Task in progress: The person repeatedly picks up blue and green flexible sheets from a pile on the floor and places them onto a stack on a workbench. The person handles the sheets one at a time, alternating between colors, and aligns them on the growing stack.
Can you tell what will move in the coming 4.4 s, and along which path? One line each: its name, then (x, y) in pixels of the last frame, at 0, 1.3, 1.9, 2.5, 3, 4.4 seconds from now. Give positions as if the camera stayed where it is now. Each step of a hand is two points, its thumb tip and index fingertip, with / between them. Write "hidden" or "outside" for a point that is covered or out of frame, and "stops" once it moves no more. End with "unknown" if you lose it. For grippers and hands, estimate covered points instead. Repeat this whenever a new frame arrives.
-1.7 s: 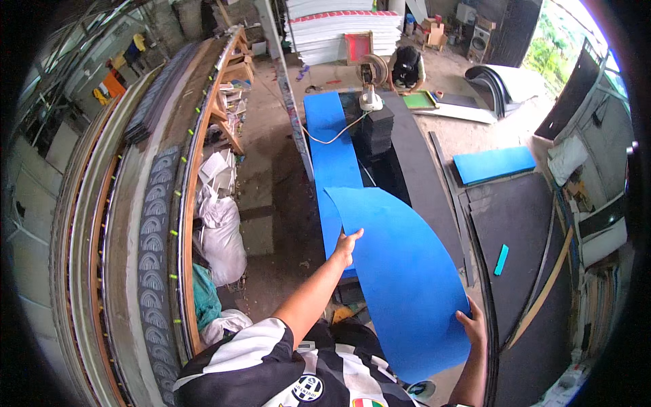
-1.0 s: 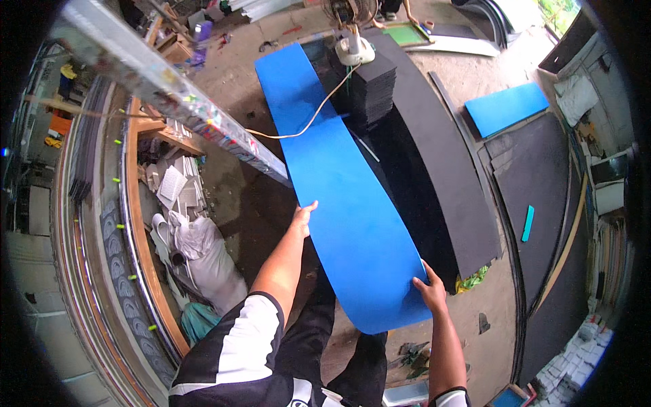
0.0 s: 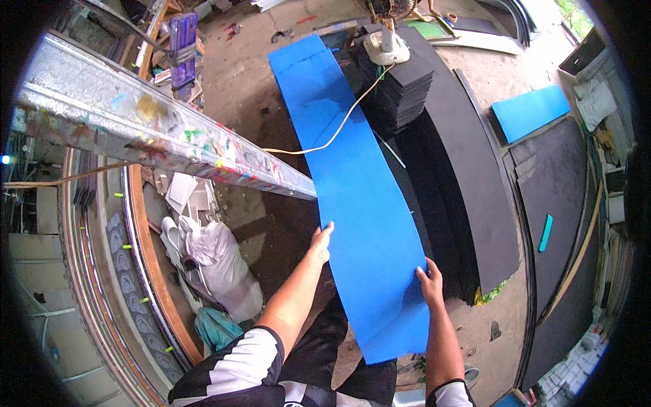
blue foam sheet: (354, 188) (358, 209) (352, 206) (357, 203) (337, 188) (337, 188)
left hand: (333, 221)/(333, 223) (347, 268)/(339, 269) (344, 281)/(336, 285) (358, 301)/(339, 291) (459, 357)/(455, 345) (587, 277)/(584, 270)
right hand: (418, 269)/(423, 257) (414, 299)/(425, 290) (415, 297)/(427, 289) (412, 310)/(427, 301) (463, 353)/(470, 342) (594, 277)/(594, 267)

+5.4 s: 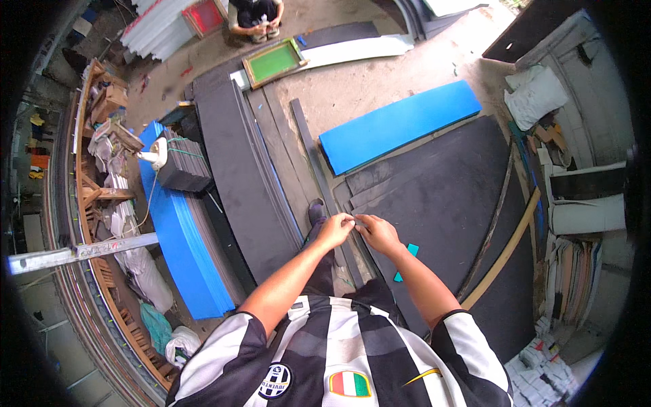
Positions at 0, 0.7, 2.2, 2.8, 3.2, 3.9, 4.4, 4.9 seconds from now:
blue foam sheet: (404, 124) (392, 134) (366, 139) (330, 147) (279, 201) (245, 292) (250, 336) (221, 367)
left hand: (354, 222)/(352, 219) (327, 182)/(328, 186) (318, 179)/(307, 158) (283, 173)/(295, 162) (239, 237)/(249, 217) (261, 385)/(248, 374) (314, 406)/(298, 401) (307, 397)/(293, 396)
right hand: (359, 228)/(360, 217) (335, 182)/(331, 177) (364, 150)/(373, 151) (367, 149)/(363, 140) (376, 163)/(363, 153) (273, 200)/(255, 207) (232, 278)/(216, 292) (210, 383)/(202, 386)

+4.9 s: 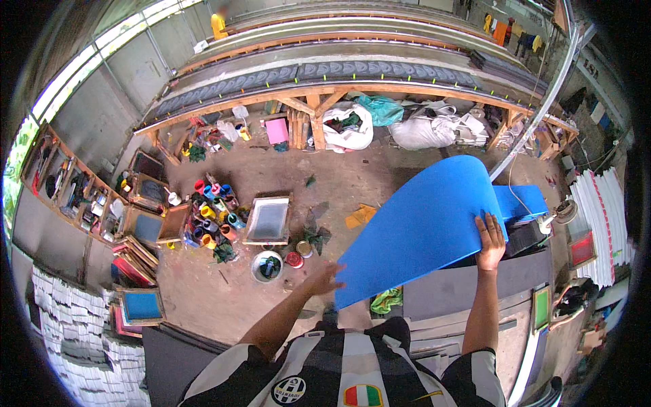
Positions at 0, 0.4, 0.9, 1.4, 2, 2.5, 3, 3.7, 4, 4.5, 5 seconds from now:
blue foam sheet: (432, 219) (425, 193) (435, 210) (448, 200) (459, 203) (476, 204) (488, 203) (491, 202) (487, 200) (486, 204) (481, 207)
left hand: (342, 285)/(344, 265) (406, 152)/(397, 158) (432, 161)/(433, 170) (460, 155)/(457, 167) (469, 181)/(467, 188) (470, 191)/(470, 194) (459, 191)/(458, 191) (469, 191)/(465, 194) (472, 189)/(471, 191) (463, 194)/(461, 194) (457, 194)/(458, 189)
right hand: (482, 233)/(479, 218) (454, 213)/(449, 203) (488, 219)/(472, 212) (463, 212)/(474, 218) (447, 219)/(457, 229) (456, 219)/(464, 228) (457, 222)/(454, 233) (460, 219)/(464, 228) (451, 219)/(457, 228) (453, 221)/(458, 231) (423, 214)/(426, 230)

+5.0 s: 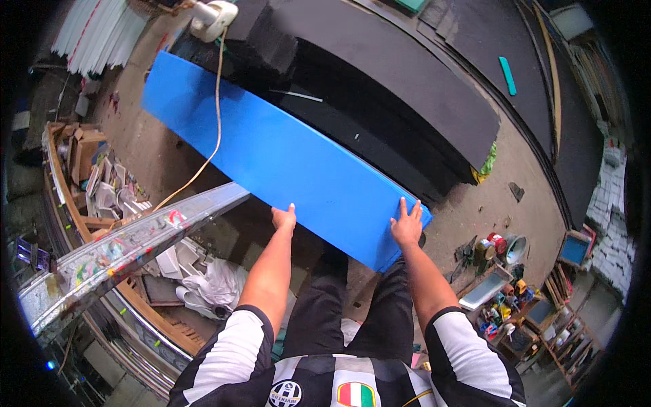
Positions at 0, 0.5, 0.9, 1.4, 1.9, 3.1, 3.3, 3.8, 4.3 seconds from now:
blue foam sheet: (280, 158) (293, 164) (281, 160) stops
left hand: (292, 204)/(280, 208) (310, 218)/(294, 218) (400, 243)/(389, 235) (517, 276)/(510, 260) (563, 236)/(558, 223) (583, 82)/(576, 76) (570, 59)/(562, 53) (506, 3)/(496, 0) (431, 9)/(427, 11)
right hand: (392, 221)/(405, 198) (400, 230)/(413, 207) (424, 251)/(430, 234) (518, 273)/(523, 259) (564, 233)/(567, 221) (583, 77)/(578, 65) (568, 53)/(562, 42) outside (436, 13)/(429, 7)

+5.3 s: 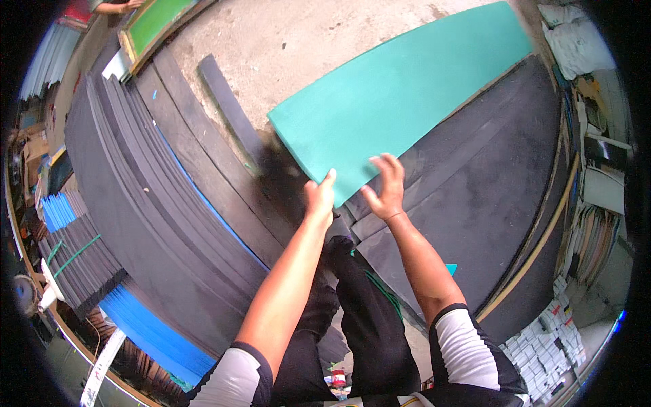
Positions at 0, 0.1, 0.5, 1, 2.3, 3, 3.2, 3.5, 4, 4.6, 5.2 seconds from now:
green foam sheet: (407, 92) (407, 98) (414, 115) (347, 137) (250, 375) outside outside outside outside outside outside
left hand: (333, 169)/(330, 168) (328, 184)/(325, 179) (293, 244)/(295, 235) (174, 289)/(185, 285) outside outside outside outside outside unknown
right hand: (364, 186)/(376, 159) (390, 170)/(413, 155) (388, 171)/(397, 169) (401, 174)/(400, 139) (333, 305)/(320, 292) outside outside outside unknown

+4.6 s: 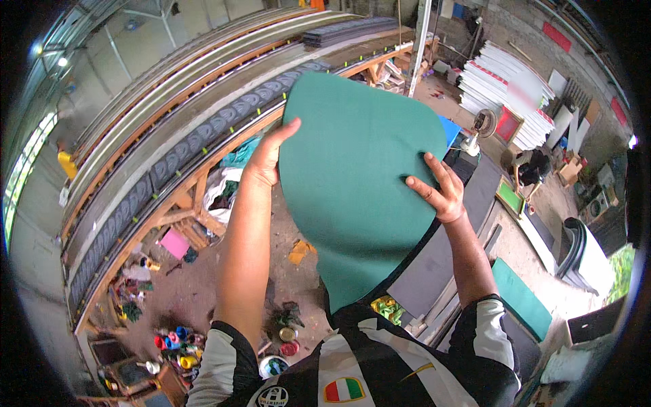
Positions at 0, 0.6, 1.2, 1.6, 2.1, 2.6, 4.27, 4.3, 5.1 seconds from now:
green foam sheet: (361, 173) (372, 115) (383, 145) (397, 174) (395, 188) (396, 187) (407, 170) stops
left hand: (297, 120)/(309, 119) (332, 95)/(342, 89) (368, 118)/(379, 122) (385, 158)/(391, 161) (390, 173)/(390, 176) (383, 175)/(383, 178) (387, 169)/(384, 175) (387, 170)/(383, 176) (386, 168)/(380, 171)
right hand: (420, 186)/(410, 176) (421, 148)/(431, 145) (414, 171)/(439, 172) (406, 203)/(421, 206) (404, 203)/(410, 206) (412, 196)/(415, 202) (410, 198)/(414, 201) (410, 197)/(415, 200) (399, 208)/(405, 212)

